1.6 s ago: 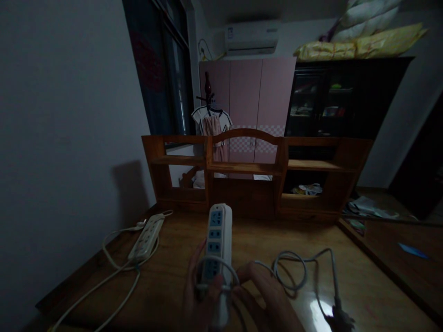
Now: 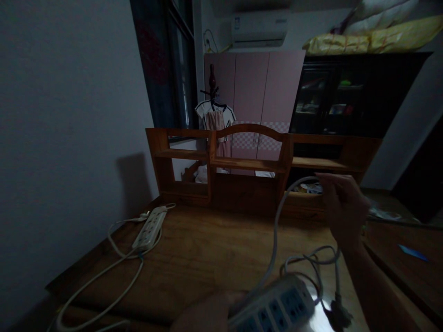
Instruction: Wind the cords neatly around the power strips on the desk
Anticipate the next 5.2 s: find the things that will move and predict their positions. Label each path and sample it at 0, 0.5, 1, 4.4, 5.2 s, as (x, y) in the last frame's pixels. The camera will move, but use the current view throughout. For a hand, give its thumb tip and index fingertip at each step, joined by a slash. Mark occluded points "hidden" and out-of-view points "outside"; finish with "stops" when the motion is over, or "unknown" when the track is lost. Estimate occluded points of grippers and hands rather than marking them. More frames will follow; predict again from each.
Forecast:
white power strip with blue sockets and grey cord: (270, 311) (209, 248) (196, 244) (224, 280) (223, 279)
left hand: outside/(259, 320) (211, 252)/(218, 251) (206, 242)/(210, 241) unknown
right hand: (323, 183)/(317, 178) (302, 202)/(298, 200) (330, 204)/(326, 197) (268, 280)/(262, 271) (252, 291)/(247, 278)

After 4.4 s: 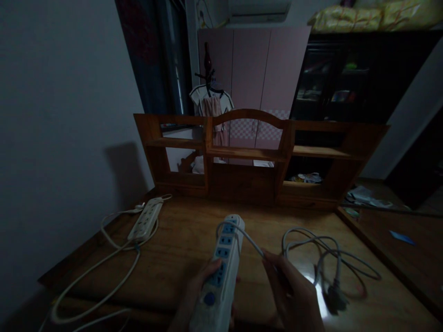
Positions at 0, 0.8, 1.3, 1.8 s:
right hand: (267, 271)/(261, 262) (251, 281)/(245, 269) (255, 289)/(246, 271) (265, 287)/(255, 282)

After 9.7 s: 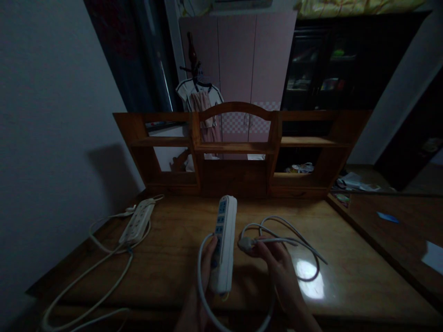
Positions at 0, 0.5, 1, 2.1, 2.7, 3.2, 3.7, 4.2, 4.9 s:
white power strip with blue sockets and grey cord: (224, 243) (219, 243) (223, 250) (228, 219) (233, 213) (231, 213) (220, 196) (211, 194) (244, 206)
right hand: (261, 243)/(256, 242) (254, 252)/(250, 247) (240, 262)/(230, 253) (236, 236)/(233, 238) (258, 230)/(256, 236) (244, 231)/(243, 235) (247, 232)/(233, 235) (273, 282)/(268, 255) (241, 220)/(244, 230)

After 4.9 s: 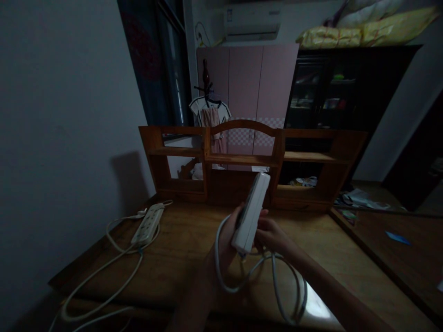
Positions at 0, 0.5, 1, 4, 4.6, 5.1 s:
white power strip with blue sockets and grey cord: (251, 213) (221, 194) (230, 202) (210, 194) (235, 198) (207, 208)
left hand: (245, 204)/(261, 207) (219, 197)/(234, 190) (228, 198)/(241, 197) (214, 198)/(226, 190) (232, 199)/(245, 192) (204, 190)/(217, 187)
right hand: (248, 226)/(250, 236) (268, 262)/(261, 232) (261, 243)/(257, 254) unknown

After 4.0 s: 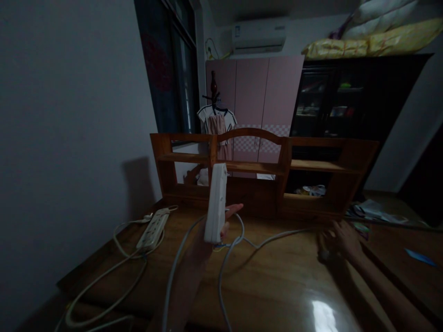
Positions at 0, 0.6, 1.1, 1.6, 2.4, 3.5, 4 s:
white power strip with blue sockets and grey cord: (216, 203) (241, 208) (212, 216) (221, 207) (228, 213) (225, 230) (228, 227)
left hand: (220, 207)/(231, 199) (238, 210)/(251, 202) (211, 200)/(224, 197) (213, 192)/(229, 196) (229, 204)/(234, 207) (228, 221)/(226, 217) (234, 217)/(224, 212)

